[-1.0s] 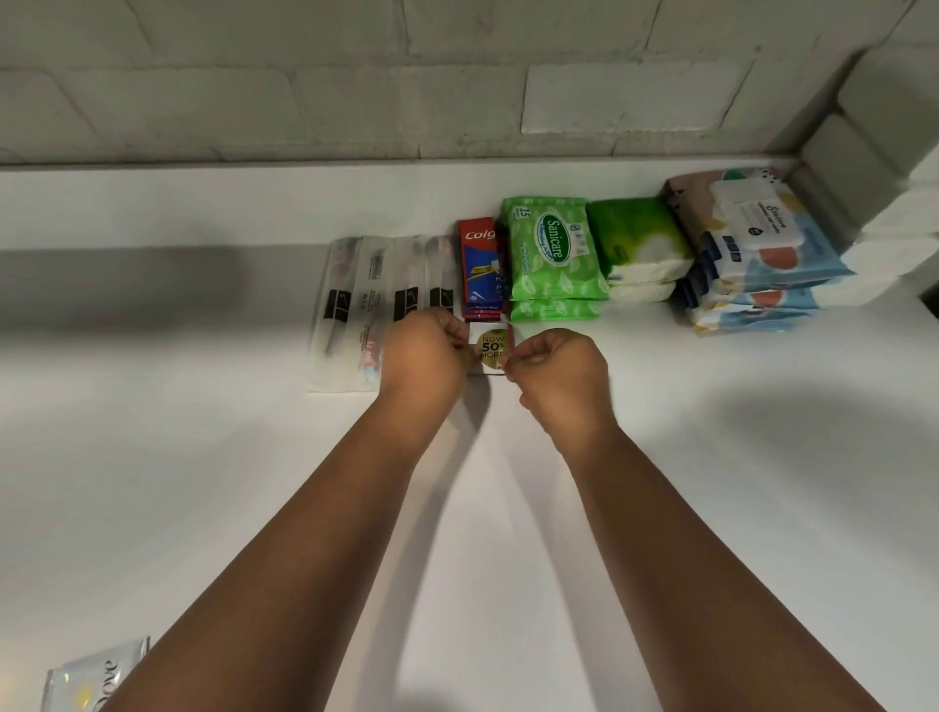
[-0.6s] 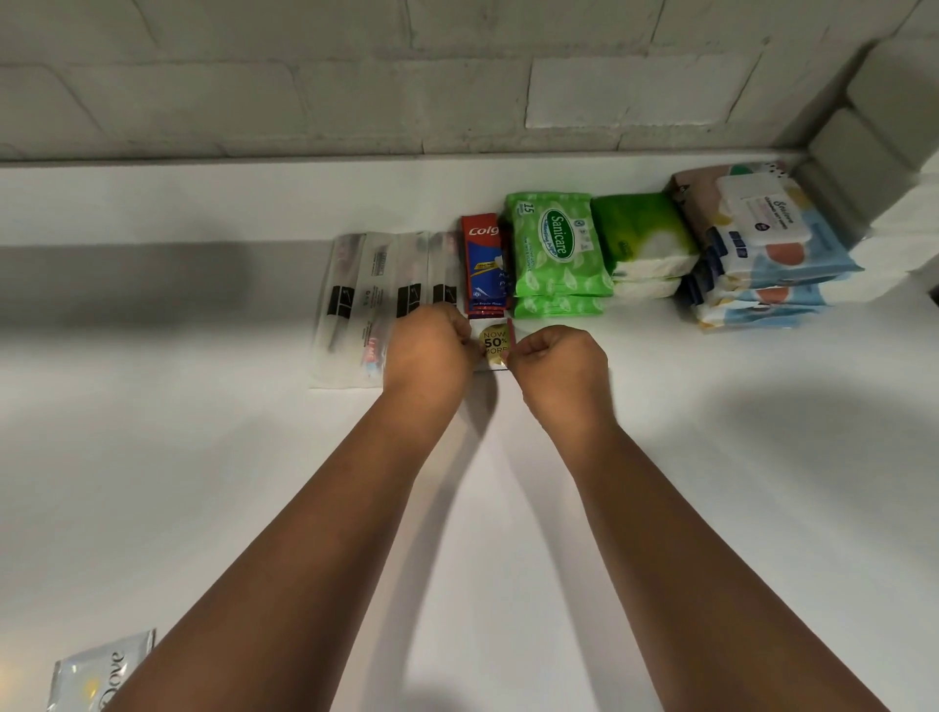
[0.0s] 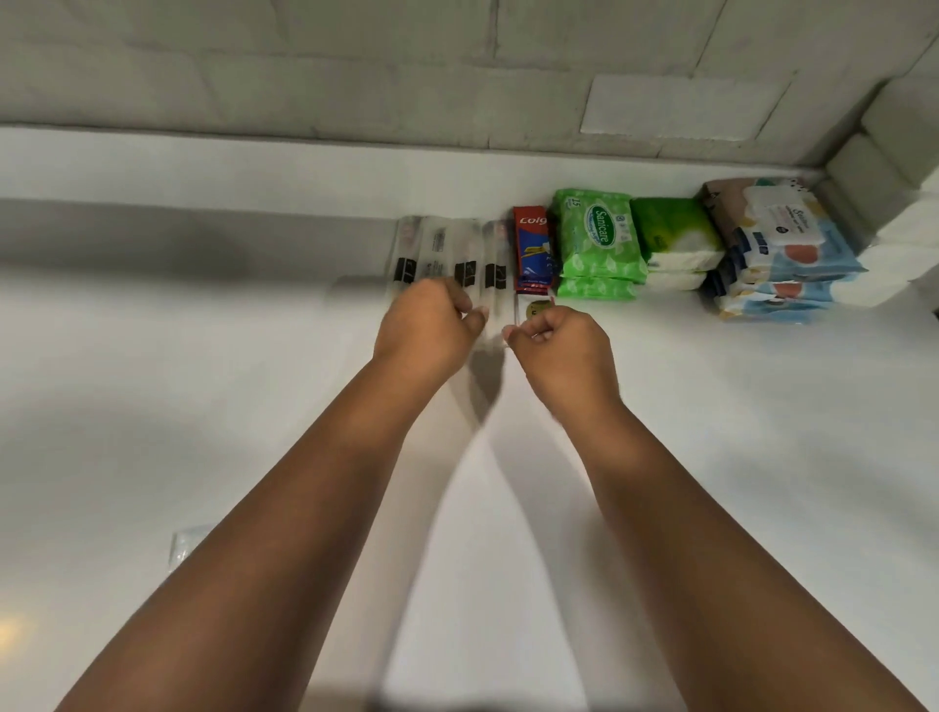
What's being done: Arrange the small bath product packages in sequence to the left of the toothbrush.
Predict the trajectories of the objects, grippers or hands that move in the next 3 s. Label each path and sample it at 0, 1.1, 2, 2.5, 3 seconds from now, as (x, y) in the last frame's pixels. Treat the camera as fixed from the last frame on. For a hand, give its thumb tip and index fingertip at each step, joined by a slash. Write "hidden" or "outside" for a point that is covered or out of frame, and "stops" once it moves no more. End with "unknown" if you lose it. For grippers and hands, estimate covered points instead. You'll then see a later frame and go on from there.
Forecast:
white Dove sachet with pink edge: (188, 545) (199, 558) (415, 419) (548, 345) (541, 313)
left hand: (483, 302)/(469, 306) (162, 533)/(176, 521) (387, 423)/(396, 391) (522, 363)/(515, 347) (518, 324)/(515, 318)
right hand: (508, 322)/(520, 333) (185, 585)/(220, 522) (440, 424)/(443, 427) (569, 356)/(570, 359) (556, 314)/(560, 326)

